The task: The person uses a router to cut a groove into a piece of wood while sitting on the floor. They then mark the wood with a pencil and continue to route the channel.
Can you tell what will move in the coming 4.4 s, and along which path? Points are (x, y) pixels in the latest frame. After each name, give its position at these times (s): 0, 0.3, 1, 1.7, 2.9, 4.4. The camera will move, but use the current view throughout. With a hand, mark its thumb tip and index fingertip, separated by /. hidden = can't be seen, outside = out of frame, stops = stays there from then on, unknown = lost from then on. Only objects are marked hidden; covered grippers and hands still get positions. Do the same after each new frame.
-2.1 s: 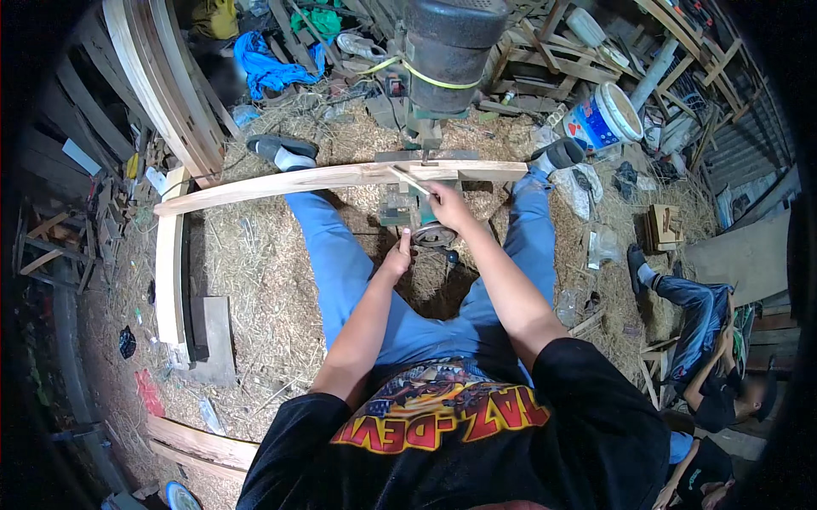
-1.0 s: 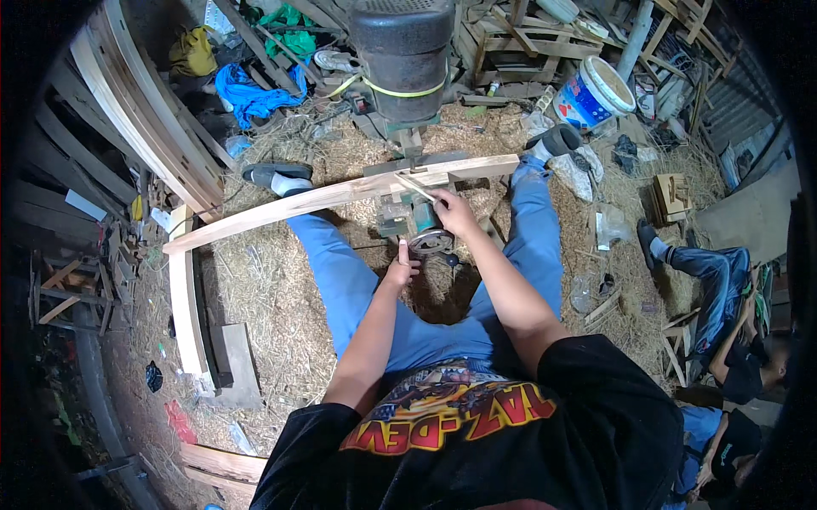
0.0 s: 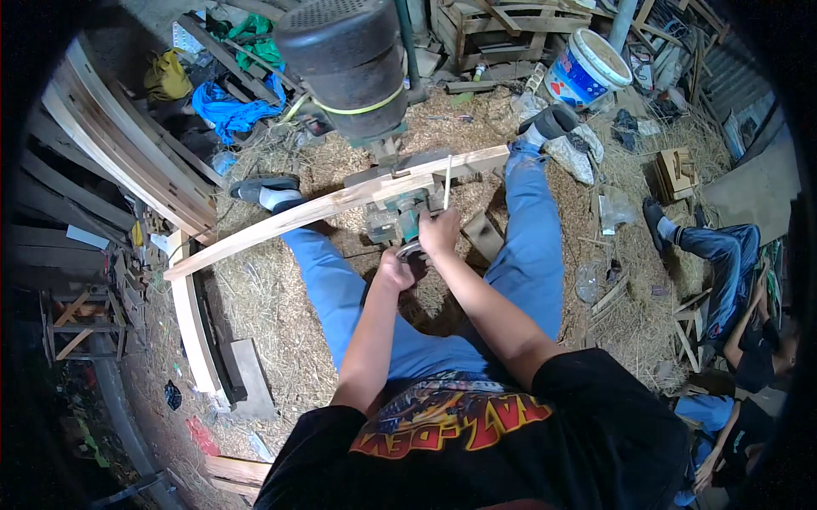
thin pencil-like wooden stick: (447, 189) (444, 191) (448, 190) (483, 185) (452, 169) (421, 192)
left hand: (403, 243)/(422, 240) (393, 251)/(413, 248) (388, 252)/(414, 253) (399, 246)/(406, 246) (408, 243)/(388, 244) (412, 237)/(396, 238)
right hand: (424, 206)/(444, 212) (422, 219)/(438, 215) (424, 212)/(440, 213) (458, 204)/(464, 208) (447, 188)/(439, 197) (429, 209)/(430, 201)

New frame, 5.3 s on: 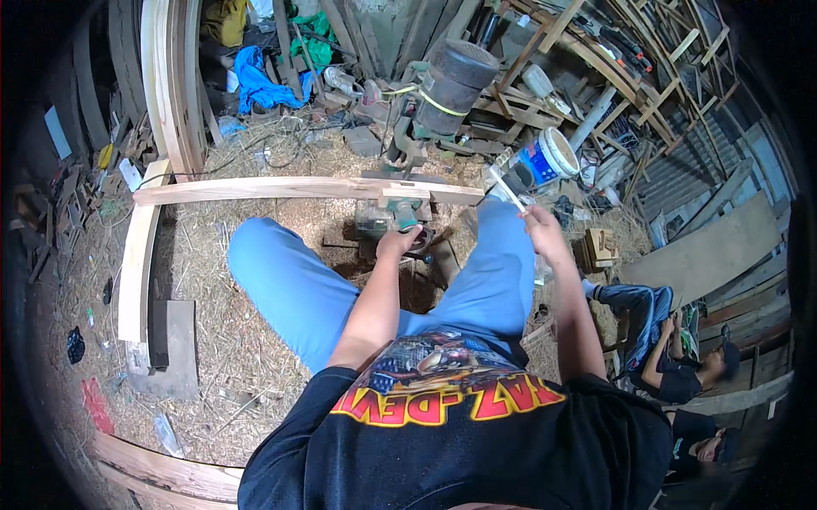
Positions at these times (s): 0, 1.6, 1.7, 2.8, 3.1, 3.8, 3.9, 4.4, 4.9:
long curved wooden plank with a slot: (300, 187) (294, 205) (292, 206) (304, 210) (323, 209) (324, 207) stops
thin pencil-like wooden stick: (508, 193) (437, 199) (436, 199) (446, 195) (457, 194) (459, 199) (461, 200) (463, 185) (468, 181)
left hand: (418, 226)/(398, 240) (337, 205)/(337, 185) (335, 204)/(336, 185) (328, 205)/(326, 178) (338, 207)/(330, 176) (325, 206)/(320, 188) (326, 204)/(322, 187) (334, 204)/(334, 185) (341, 206)/(338, 191)
right hand: (525, 214)/(520, 219) (451, 201)/(448, 193) (451, 201)/(448, 194) (456, 200)/(453, 193) (469, 199)/(469, 193) (474, 202)/(475, 198) (473, 204)/(475, 197) (471, 188)/(474, 183) (475, 188)/(478, 187)

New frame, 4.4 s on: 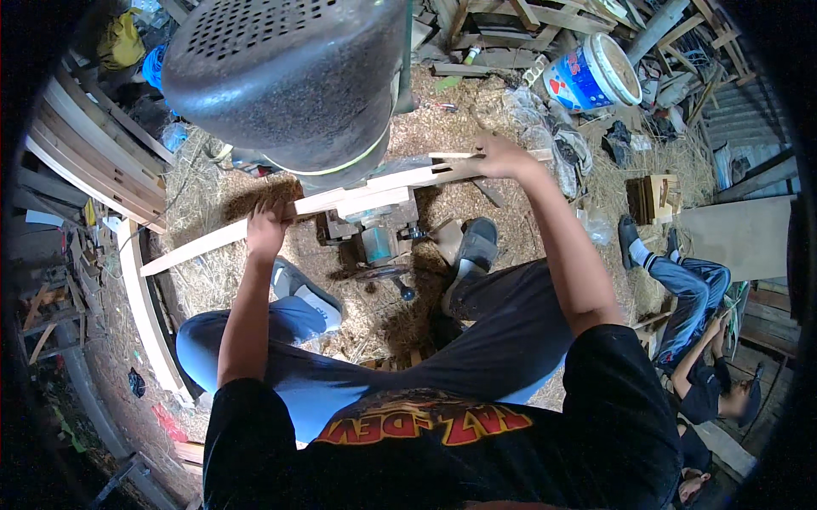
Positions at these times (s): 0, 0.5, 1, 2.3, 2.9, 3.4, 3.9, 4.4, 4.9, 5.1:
long curved wooden plank with a slot: (294, 210) (296, 210) (300, 205) (245, 222) (248, 223) (226, 232) (204, 240) (197, 241) (170, 264) (183, 275)
thin pencil-like wooden stick: (460, 156) (467, 147) (452, 154) (464, 157) (464, 151) (452, 168) (434, 188) (434, 197) (399, 209) (371, 205)
left hand: (291, 219)/(283, 194) (300, 217)/(292, 197) (301, 216)/(297, 192) (248, 230)/(245, 215) (289, 217)/(291, 196) (273, 225)/(265, 201) (245, 222)/(246, 205) (275, 219)/(272, 199) (217, 246)/(211, 234) (220, 268)/(210, 255)
right hand: (471, 162)/(479, 146) (478, 161)/(485, 153) (470, 171)/(470, 158) (479, 175)/(472, 156) (474, 174)/(477, 151) (463, 178)/(468, 166) (451, 198)/(455, 186) (446, 204)/(448, 193) (414, 214)/(412, 199) (379, 218)/(379, 201)

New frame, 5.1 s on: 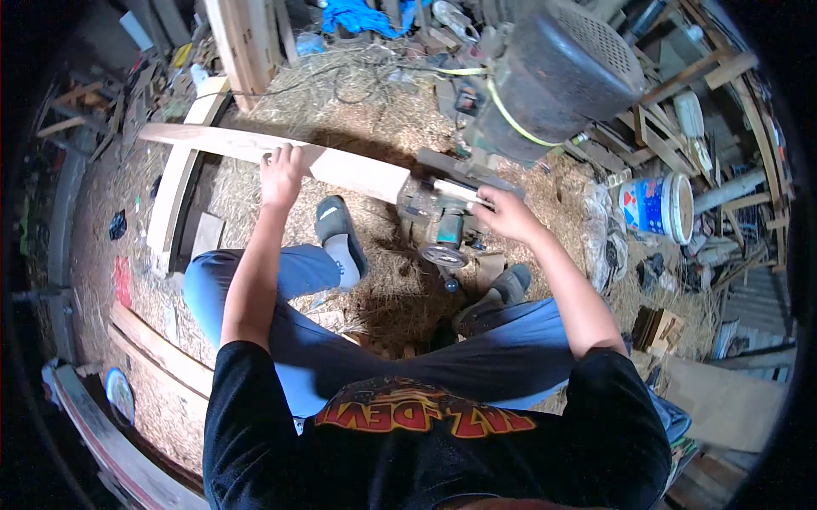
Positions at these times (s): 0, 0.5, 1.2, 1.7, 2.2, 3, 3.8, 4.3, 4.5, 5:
long curved wooden plank with a slot: (258, 149) (227, 181) (206, 188) (229, 190) (238, 195) (233, 198) (233, 196) (238, 194) (234, 202) (229, 211)
thin pencil-like wooden stick: (467, 196) (367, 177) (371, 220) (374, 249) (382, 259) (381, 261) (385, 264) (388, 263) (381, 266) (377, 255)
left hand: (295, 168)/(296, 150) (283, 196)/(283, 175) (235, 192)/(237, 207) (270, 190)/(285, 199) (291, 202)/(306, 212) (295, 208)/(307, 215) (298, 214)/(309, 221) (297, 215)/(310, 221) (296, 216)/(308, 221) (278, 214)/(297, 217)
right hand: (471, 209)/(473, 199) (356, 206)/(367, 210) (350, 238)/(368, 219) (373, 286)/(388, 263) (384, 295)/(399, 275) (386, 293)/(399, 270) (386, 295)/(398, 278) (387, 295)/(399, 278) (385, 296)/(397, 278) (373, 293)/(396, 268)

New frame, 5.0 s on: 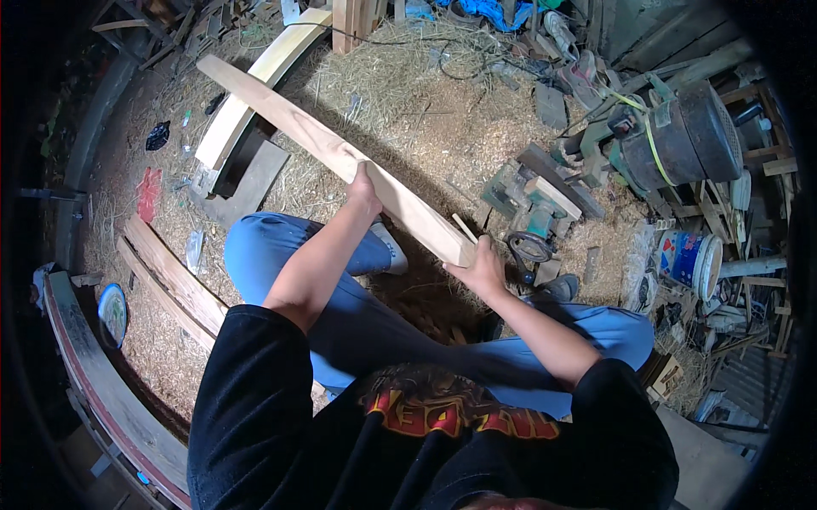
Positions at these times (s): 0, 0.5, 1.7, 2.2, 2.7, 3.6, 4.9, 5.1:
long curved wooden plank with a slot: (319, 140) (332, 147) (329, 158) (348, 163) (353, 159) (350, 165) stops
thin pencil-like wooden stick: (466, 229) (466, 225) (482, 238) (538, 230) (507, 241) (477, 250) (469, 248) (466, 247)
left hand: (368, 160)/(382, 169) (346, 167)/(369, 161) (343, 174)/(377, 170) (385, 194)/(422, 190) (401, 192)/(436, 200) (397, 190)/(434, 200) stops
right hand: (452, 265)/(480, 247) (451, 258)/(479, 246) (481, 278)/(503, 260) (524, 224)/(517, 227) (490, 238)/(492, 231) (470, 252)/(473, 244) (468, 251)/(463, 242) (463, 249)/(458, 239)

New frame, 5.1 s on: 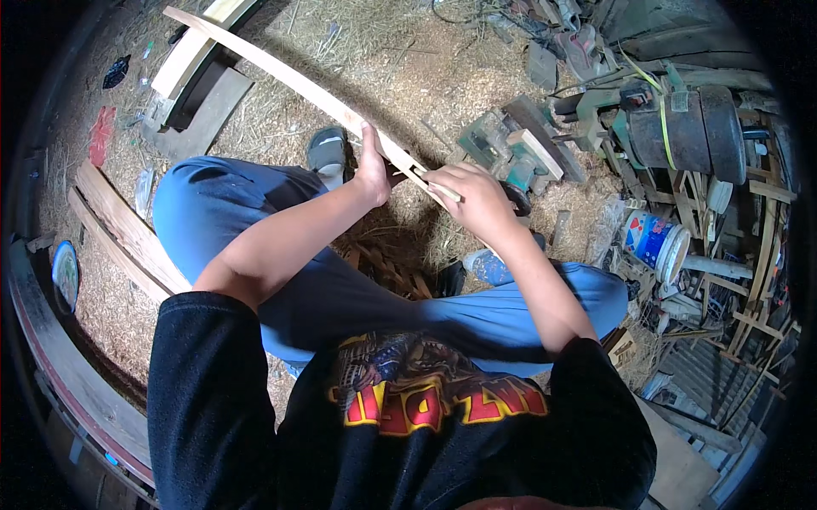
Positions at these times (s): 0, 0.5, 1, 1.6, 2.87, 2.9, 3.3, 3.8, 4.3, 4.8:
long curved wooden plank with a slot: (315, 96) (311, 94) (304, 87) (297, 84) (252, 6) outside outside hidden (702, 166) (481, 99)
thin pencil-like wooden stick: (440, 190) (469, 172) (469, 177) (456, 183) (439, 172) (439, 173) (459, 160) (743, 194) hidden hidden
left hand: (361, 123)/(395, 138) (357, 120)/(395, 133) (349, 112)/(385, 124) (340, 108)/(379, 120) (314, 44)/(287, 34) (313, 38)/(279, 26) outside (494, 13)/outside (472, 50)/(584, 30) (372, 50)/(413, 43)
right hand: (437, 192)/(432, 180) (460, 173)/(459, 170) (450, 176)/(462, 174) (424, 204)/(454, 181) (410, 201)/(434, 174) (408, 199)/(433, 171) (443, 160)/(453, 148) (750, 202)/(737, 160) (778, 302)/(770, 243) (628, 224)/(601, 202)

